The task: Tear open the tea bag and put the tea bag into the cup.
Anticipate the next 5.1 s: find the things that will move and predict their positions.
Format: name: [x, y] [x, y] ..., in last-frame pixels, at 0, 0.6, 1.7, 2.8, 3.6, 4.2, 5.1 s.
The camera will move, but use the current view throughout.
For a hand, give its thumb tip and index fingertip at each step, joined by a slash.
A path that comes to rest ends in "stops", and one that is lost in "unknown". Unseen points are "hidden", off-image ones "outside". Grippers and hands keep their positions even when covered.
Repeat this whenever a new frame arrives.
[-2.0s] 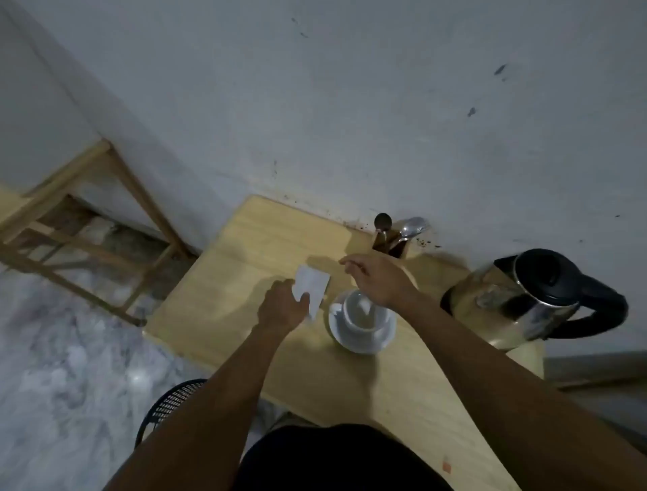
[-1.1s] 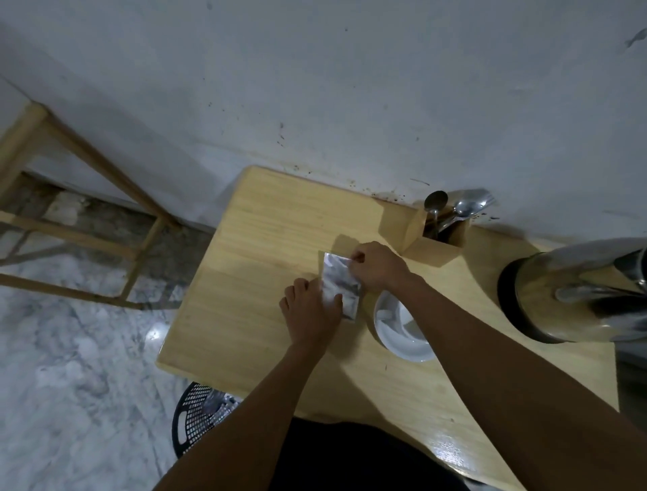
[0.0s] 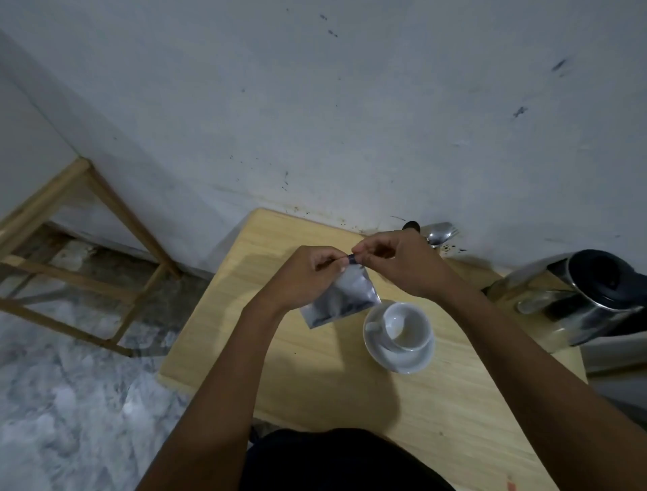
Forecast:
silver foil tea sachet: [341, 295] [344, 281] [336, 280] [349, 276] [345, 281] [311, 272] [300, 303]
torn foil strip: hidden hidden hidden hidden hidden [404, 288] [342, 310]
left hand: [345, 260]/[355, 265] [340, 247]/[350, 258] [340, 238]/[349, 253] [346, 223]/[358, 238] [347, 246]/[358, 260] [308, 237]/[320, 247] [296, 274]/[305, 282]
right hand: [359, 256]/[353, 252] [351, 248]/[349, 249] [349, 243]/[347, 246] [356, 235]/[356, 235] [363, 253]/[362, 250] [420, 269]/[417, 268] [362, 261]/[357, 264]

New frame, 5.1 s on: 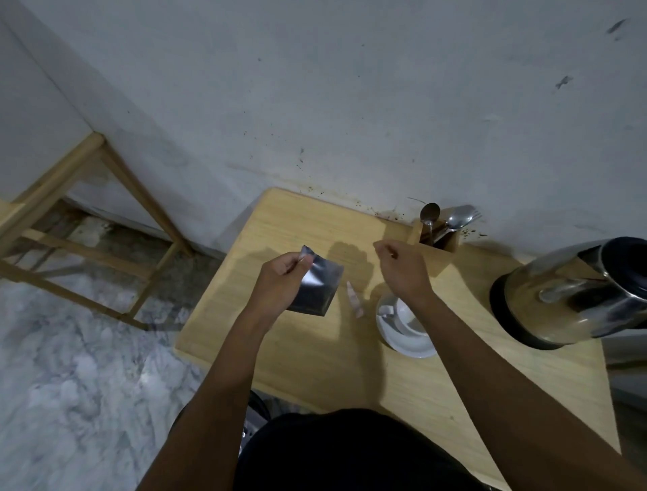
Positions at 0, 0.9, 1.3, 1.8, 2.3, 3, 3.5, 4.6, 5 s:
silver foil tea sachet: [314, 283] [428, 317] [446, 321] [441, 315] [437, 303] [440, 301] [441, 300] [436, 295] [435, 295]
left hand: [311, 254]/[320, 262] [432, 298]/[408, 311] [421, 280]/[409, 305] [394, 313]/[393, 301] [393, 311]/[393, 304] [393, 313]/[395, 305] [394, 314]/[395, 301] [410, 295]/[410, 295] [409, 294]/[409, 295]
right hand: [379, 244]/[373, 246] [417, 350]/[441, 321] [459, 345]/[459, 350] [461, 334]/[471, 312] [466, 317]/[467, 306] [463, 312]/[469, 306] [468, 312]/[471, 309] [460, 307]/[468, 308] [457, 303]/[464, 306]

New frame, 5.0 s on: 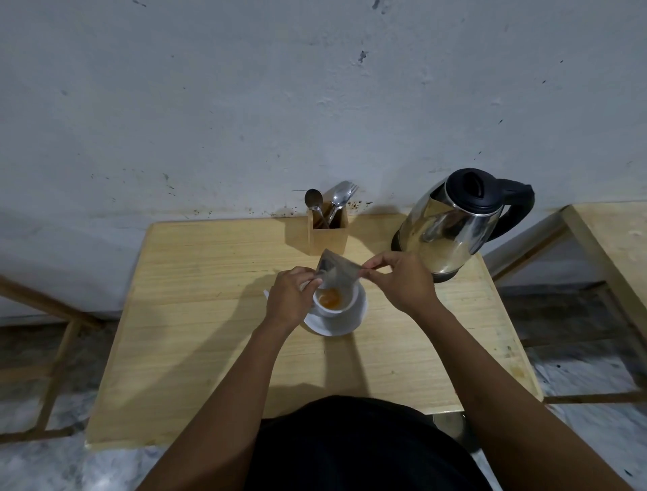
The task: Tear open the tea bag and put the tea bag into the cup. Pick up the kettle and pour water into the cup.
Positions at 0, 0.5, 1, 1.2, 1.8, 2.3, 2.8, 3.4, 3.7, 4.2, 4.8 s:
silver foil tea sachet: [339, 271] [338, 274] [338, 270] [335, 270] [273, 295] [273, 301] stops
left hand: [318, 280]/[320, 280] [318, 281]/[321, 284] [314, 273]/[312, 269] [293, 252]/[308, 275] [265, 298]/[256, 315] [280, 316]/[277, 297] [303, 290]/[305, 293] [313, 289]/[312, 293] [314, 288]/[312, 291] [315, 287]/[311, 291] [318, 288]/[317, 293]
right hand: [357, 272]/[362, 272] [360, 275]/[362, 275] [365, 273]/[365, 269] [361, 279]/[361, 277] [321, 313]/[338, 265] [321, 309]/[335, 269] [330, 295]/[346, 263] [485, 215]/[491, 203] [502, 184]/[503, 179] [498, 174]/[504, 206] [492, 179]/[514, 205]

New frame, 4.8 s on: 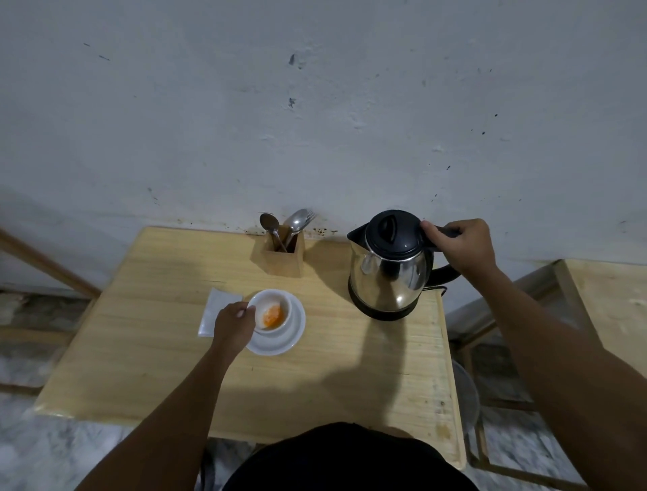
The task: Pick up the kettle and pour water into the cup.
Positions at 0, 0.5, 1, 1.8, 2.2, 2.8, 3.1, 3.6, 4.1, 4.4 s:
steel electric kettle with black handle: [390, 265] [361, 262] [339, 295] [336, 288] [342, 279] [347, 274] stops
right hand: [422, 224]/[450, 253] [348, 213]/[412, 218] [288, 257]/[318, 240] [263, 265]/[285, 238] [266, 260]/[286, 229] [269, 257]/[288, 223] [268, 254]/[285, 219] [269, 254]/[292, 222] stops

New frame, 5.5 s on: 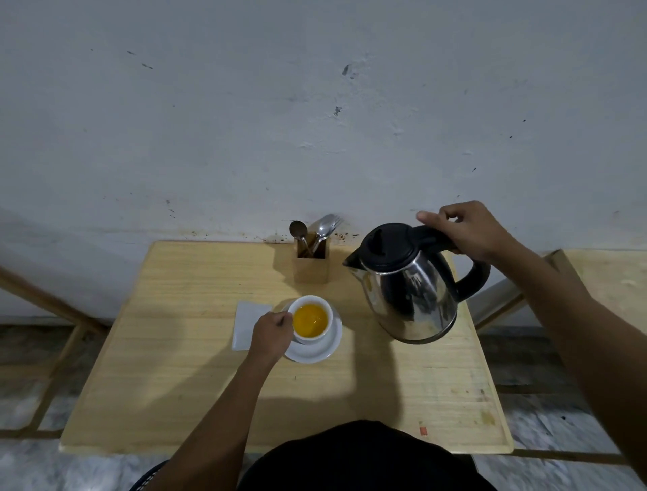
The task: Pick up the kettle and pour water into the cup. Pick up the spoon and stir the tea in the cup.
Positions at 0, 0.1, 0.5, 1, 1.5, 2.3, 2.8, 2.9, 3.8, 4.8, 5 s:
steel electric kettle with black handle: [406, 283] [413, 279] [423, 259] [420, 260] [422, 262] [426, 264] stops
small dark metal spoon: [304, 241] [304, 241] [304, 241] [304, 241] [304, 241] [304, 241] [304, 241] [304, 241] [307, 239] [332, 229] [342, 276]
left hand: [287, 315]/[290, 335] [288, 314]/[290, 336] [286, 314]/[290, 334] [285, 315]/[290, 337] [285, 314]/[290, 335] [286, 314]/[292, 333] [288, 313]/[293, 330] [289, 314]/[293, 333] [289, 315]/[295, 322] [287, 315]/[291, 319] [288, 314]/[288, 313]
right hand: [418, 212]/[445, 238] [434, 213]/[457, 240] [470, 207]/[477, 235] [465, 207]/[474, 233] [471, 208]/[479, 235] [482, 214]/[489, 241] [472, 225]/[479, 220] [467, 227]/[476, 220] [310, 243]/[315, 251] [328, 233]/[331, 233] [335, 274]/[339, 282]

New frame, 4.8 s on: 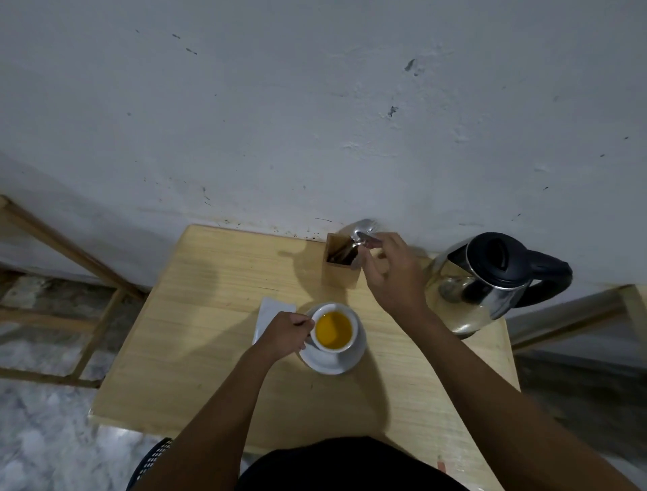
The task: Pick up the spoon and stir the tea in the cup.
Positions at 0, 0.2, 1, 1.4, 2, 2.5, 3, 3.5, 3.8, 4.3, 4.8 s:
small dark metal spoon: [370, 241] [375, 294] [357, 343] [344, 340] [341, 336] [344, 333] [345, 326] [347, 327] [359, 328] [364, 336] [367, 336]
left hand: [311, 322]/[314, 325] [312, 321]/[312, 319] [313, 320]/[316, 320] [313, 320]/[316, 332] [312, 321]/[318, 328] [309, 322]/[317, 330] [311, 322]/[309, 340] [310, 321]/[311, 338] [312, 320]/[312, 335] stops
right hand: [365, 247]/[368, 246] [368, 293]/[371, 303] [363, 342]/[366, 336] [353, 334]/[353, 328] [349, 322]/[353, 319] [352, 318]/[356, 313] [355, 313]/[358, 311] [358, 316]/[360, 317] [367, 330]/[363, 327] [376, 355]/[374, 345] [378, 355]/[376, 343]

